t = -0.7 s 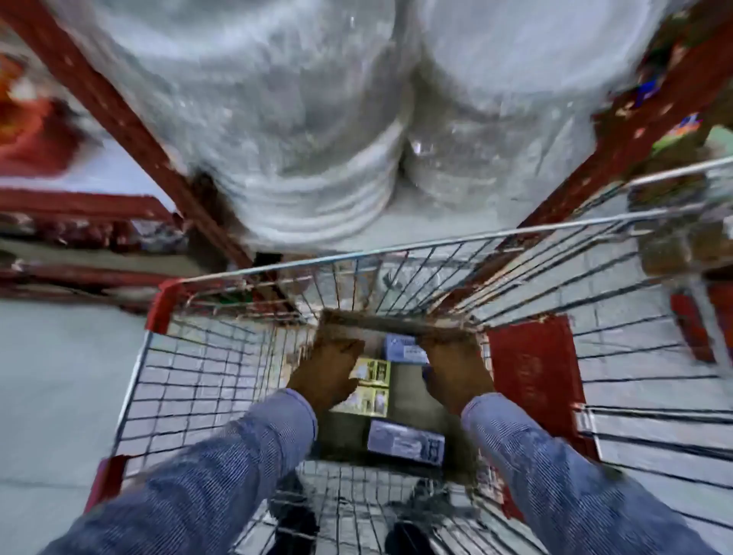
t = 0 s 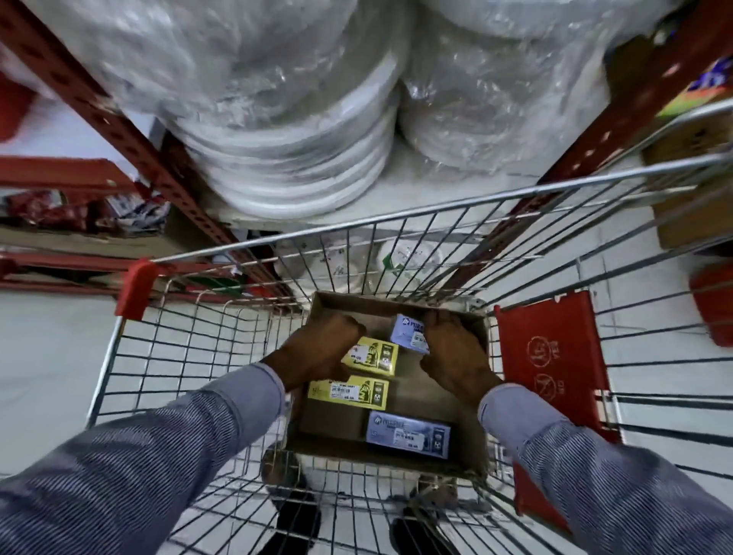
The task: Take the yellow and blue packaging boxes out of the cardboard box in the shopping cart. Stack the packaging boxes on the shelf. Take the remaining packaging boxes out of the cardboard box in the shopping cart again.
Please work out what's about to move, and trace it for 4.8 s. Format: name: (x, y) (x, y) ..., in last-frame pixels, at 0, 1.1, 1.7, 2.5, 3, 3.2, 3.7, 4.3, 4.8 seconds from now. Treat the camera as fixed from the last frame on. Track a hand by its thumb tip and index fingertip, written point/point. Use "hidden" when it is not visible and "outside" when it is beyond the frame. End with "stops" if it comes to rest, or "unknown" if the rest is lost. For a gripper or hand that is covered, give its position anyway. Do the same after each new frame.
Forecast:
yellow packaging box: (348, 391) (348, 391) (348, 391) (348, 391) (348, 391) (348, 391) (348, 391) (363, 380) (290, 201)
blue packaging box: (408, 435) (408, 435) (408, 435) (408, 435) (408, 435) (408, 435) (408, 435) (403, 426) (487, 304)

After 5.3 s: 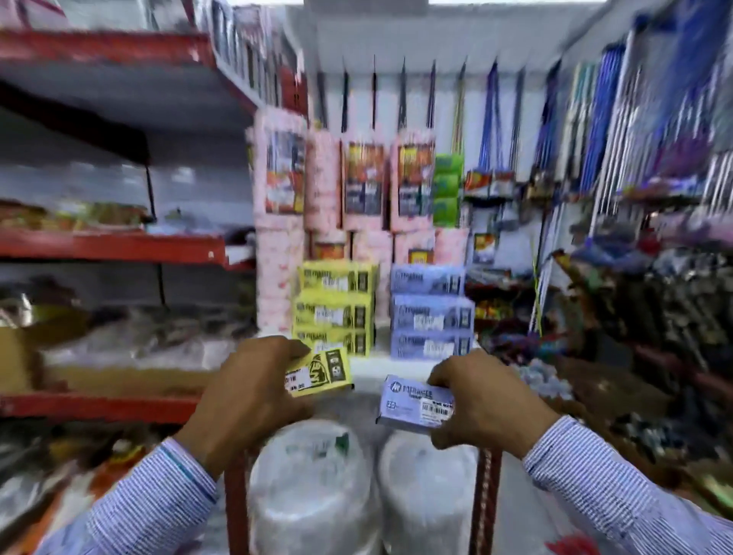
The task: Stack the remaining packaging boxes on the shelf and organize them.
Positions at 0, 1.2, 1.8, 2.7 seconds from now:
yellow packaging box: (309, 374) (337, 289) (327, 292) (327, 292)
blue packaging box: (424, 405) (430, 288) stops
left hand: (320, 408)/(311, 356) (333, 297)/(345, 266) (316, 318)/(312, 279) (419, 313)/(420, 271)
right hand: (433, 441)/(455, 407) (428, 301)/(429, 269) (337, 316)/(341, 272) (449, 307)/(469, 269)

